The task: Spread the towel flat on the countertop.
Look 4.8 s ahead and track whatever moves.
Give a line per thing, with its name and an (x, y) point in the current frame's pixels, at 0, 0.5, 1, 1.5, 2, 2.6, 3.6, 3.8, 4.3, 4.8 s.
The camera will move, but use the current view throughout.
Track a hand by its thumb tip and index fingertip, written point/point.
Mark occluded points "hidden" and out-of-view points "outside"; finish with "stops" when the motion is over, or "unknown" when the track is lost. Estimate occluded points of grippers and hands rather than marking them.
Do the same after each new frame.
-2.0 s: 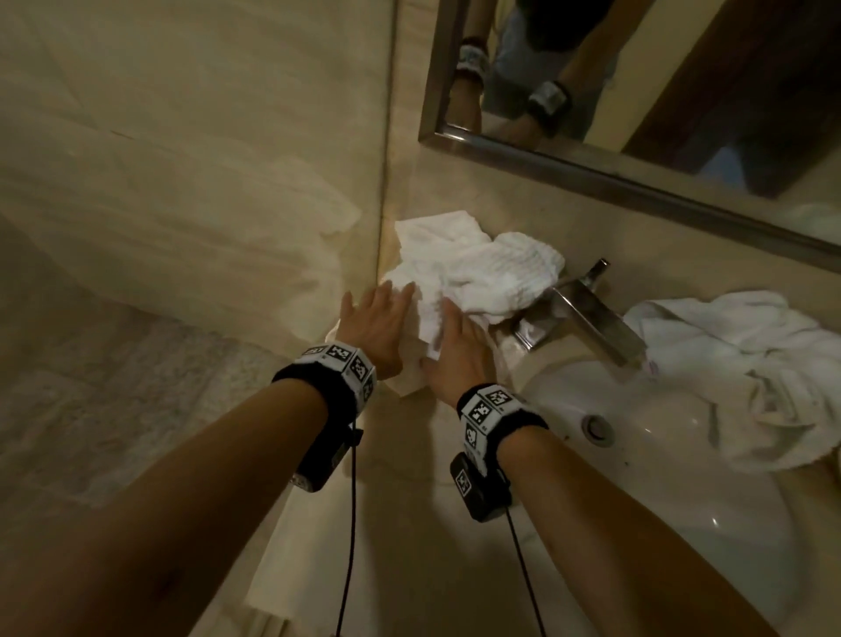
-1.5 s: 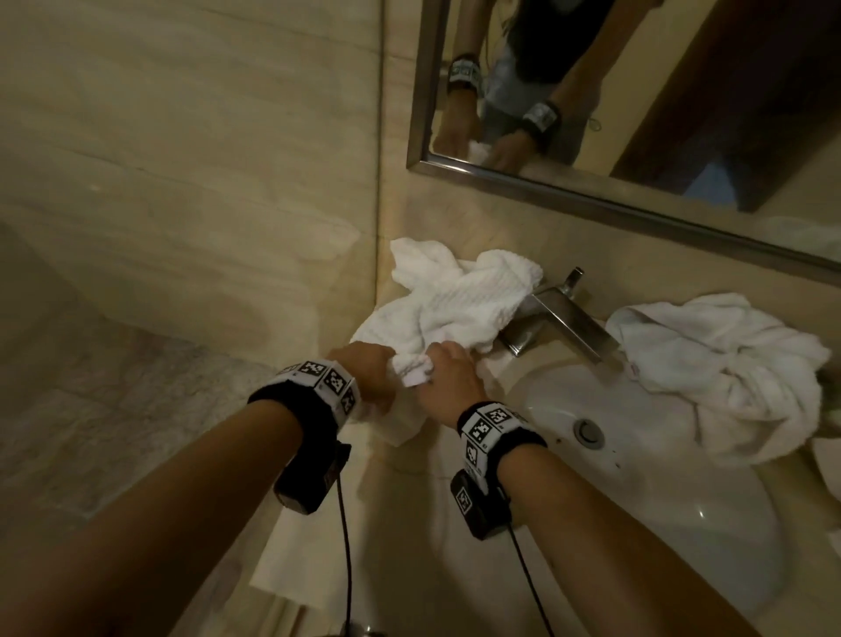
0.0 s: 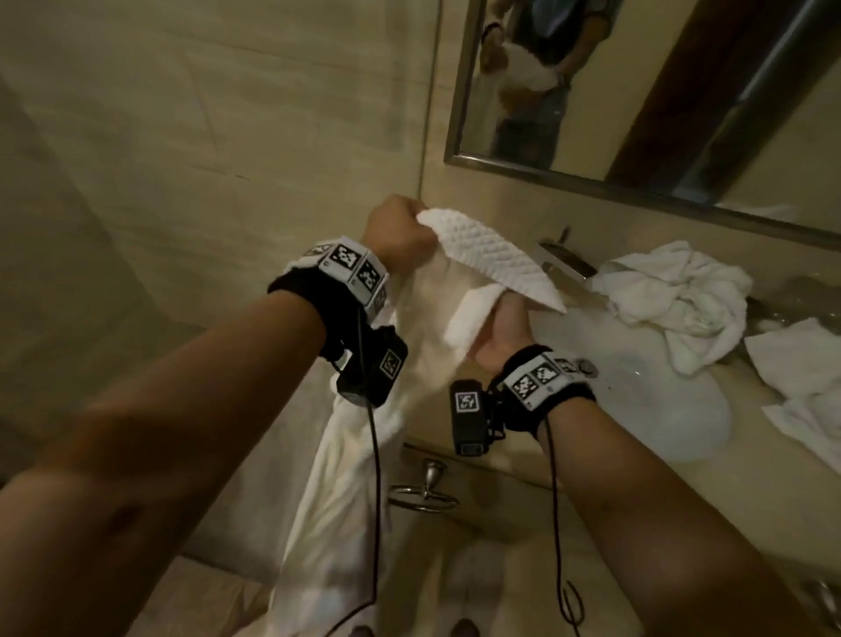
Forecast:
white textured towel: (401, 381) (409, 368) (416, 405) (423, 442) (448, 369) (454, 337) (448, 318) (449, 314) (449, 329) (453, 343)
left hand: (433, 240)/(437, 244) (409, 263)/(410, 277) unknown
right hand: (491, 275)/(464, 284) (471, 294)/(453, 308) unknown

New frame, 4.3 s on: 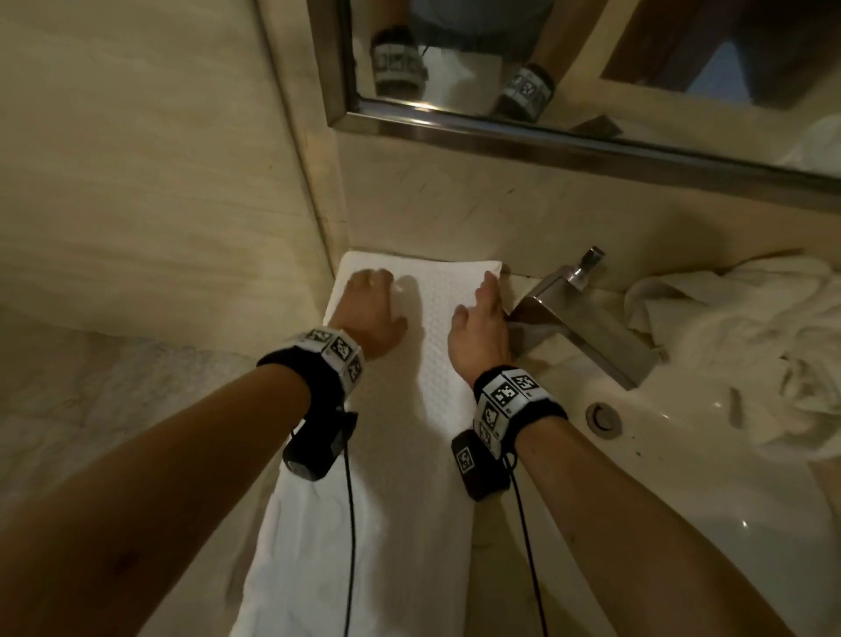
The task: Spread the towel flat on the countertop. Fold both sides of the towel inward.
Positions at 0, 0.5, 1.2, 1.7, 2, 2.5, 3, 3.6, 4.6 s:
white textured towel: (388, 460) (391, 504) (362, 559) (357, 569) (358, 583) (365, 618) (377, 594) (375, 568) (381, 476)
left hand: (405, 317)/(386, 278) (440, 457)/(427, 398) (396, 621)/(410, 532) (355, 610)/(392, 535) (347, 628)/(400, 546) (382, 624)/(397, 554) (379, 605)/(402, 536) (373, 609)/(400, 540) (337, 320)/(328, 292)
right hand: (464, 308)/(493, 274) (483, 440)/(480, 422) (412, 629)/outside outside/(388, 616) outside outside outside (469, 634)/outside (447, 331)/(464, 304)

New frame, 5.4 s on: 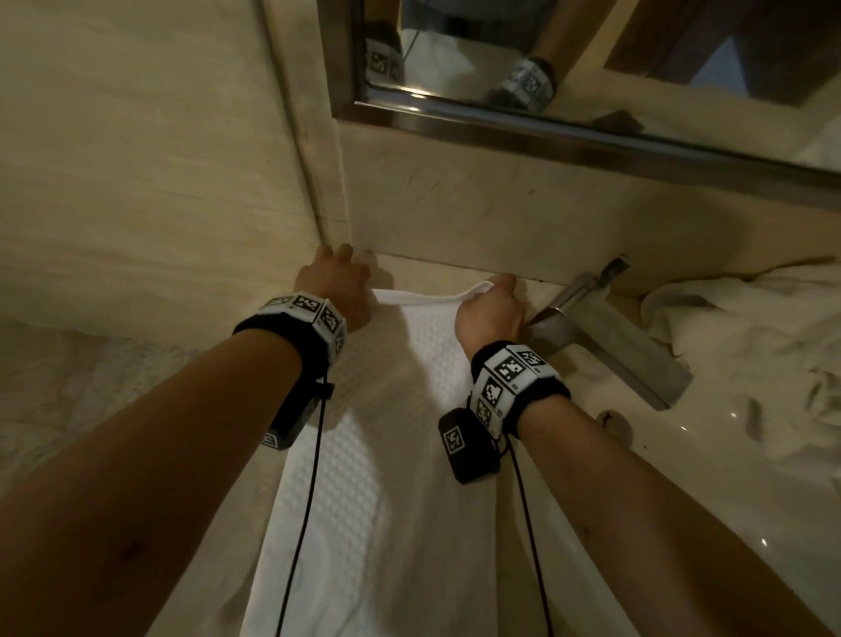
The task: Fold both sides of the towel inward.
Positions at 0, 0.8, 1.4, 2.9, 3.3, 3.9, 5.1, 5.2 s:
white textured towel: (392, 473) (397, 427) (394, 434) (371, 458) (369, 481) (390, 483) (391, 432) (391, 429)
left hand: (360, 295)/(357, 277) (349, 231)/(343, 234) (351, 251)/(352, 220) (335, 304)/(329, 266) (325, 251)/(312, 244) (437, 274)/(413, 279) (357, 243)/(394, 228) (353, 235)/(364, 219)
right hand: (484, 296)/(498, 285) (454, 305)/(471, 260) (359, 330)/(381, 285) (340, 334)/(366, 276) unknown

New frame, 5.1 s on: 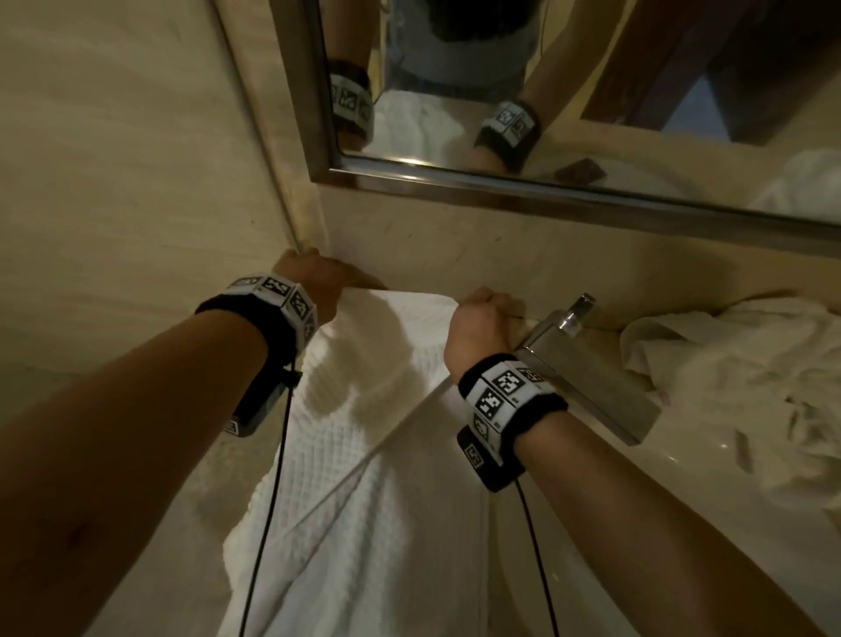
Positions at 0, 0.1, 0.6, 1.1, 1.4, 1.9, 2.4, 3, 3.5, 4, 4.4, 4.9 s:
white textured towel: (374, 473) (375, 470) (381, 458) (380, 461) (370, 479) (358, 552) (352, 590) (354, 604) (350, 631) outside (363, 618) outside
left hand: (341, 289)/(376, 273) (337, 282)/(349, 266) (333, 279)/(328, 286) (326, 283)/(319, 278) (354, 333)/(337, 327) (327, 420)/(340, 406) (292, 533)/(276, 482) (269, 553)/(252, 516) (243, 575)/(235, 550) outside/(282, 573) outside outside
right hand: (462, 333)/(482, 304) (451, 330)/(468, 303) (463, 335)/(481, 308) (476, 313)/(474, 312) (464, 307)/(467, 301) (344, 427)/(335, 425) (331, 509)/(308, 463) (367, 502)/(360, 484) (293, 539)/(355, 471) (364, 513)/(344, 525) (417, 504)/(421, 472) (421, 504)/(428, 483)

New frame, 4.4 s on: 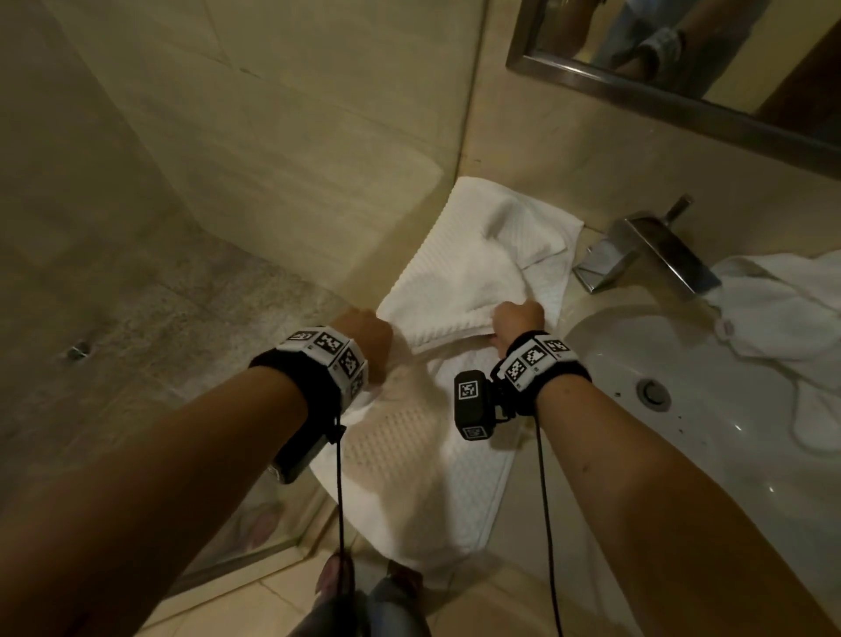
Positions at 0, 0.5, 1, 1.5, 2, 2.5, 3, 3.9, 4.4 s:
left hand: (381, 374)/(378, 344) (342, 425)/(335, 407) (347, 430)/(339, 415) (357, 516)/(366, 510) (323, 436)/(309, 421) (346, 442)/(331, 436) (358, 416)/(340, 405) (313, 445)/(301, 457) (321, 446)/(311, 450)
right hand: (502, 314)/(507, 307) (505, 313)/(510, 314) (403, 352)/(412, 361) (391, 477)/(379, 479) (438, 517)/(442, 506) (445, 512)/(450, 511) (467, 505)/(474, 503) (471, 510)/(489, 535) (499, 523)/(508, 543)

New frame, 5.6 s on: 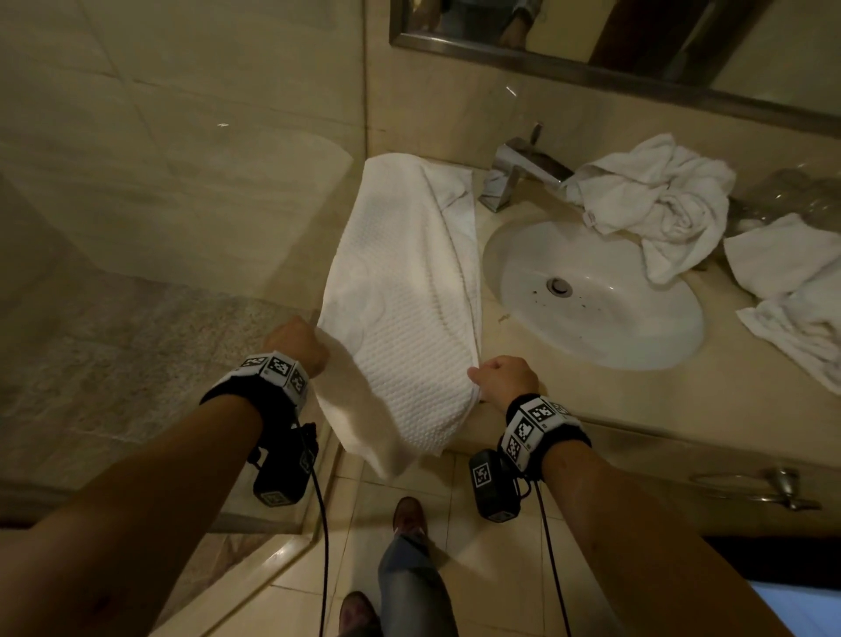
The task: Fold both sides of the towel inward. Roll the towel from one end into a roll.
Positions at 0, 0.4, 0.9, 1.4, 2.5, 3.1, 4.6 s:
white textured towel: (403, 309) (399, 317) (399, 317) (402, 300) (404, 298) (404, 287) (408, 302)
left hand: (316, 343)/(300, 339) (358, 274)/(345, 266) (379, 195)/(364, 189) (381, 175)/(353, 176) (383, 147)/(374, 154) (381, 136)/(374, 139) (346, 328)/(314, 309)
right hand: (472, 368)/(481, 381) (456, 298)/(462, 314) (454, 206)/(463, 209) (457, 179)/(458, 174) (473, 167)/(472, 171) (476, 162)/(491, 160) (454, 333)/(470, 331)

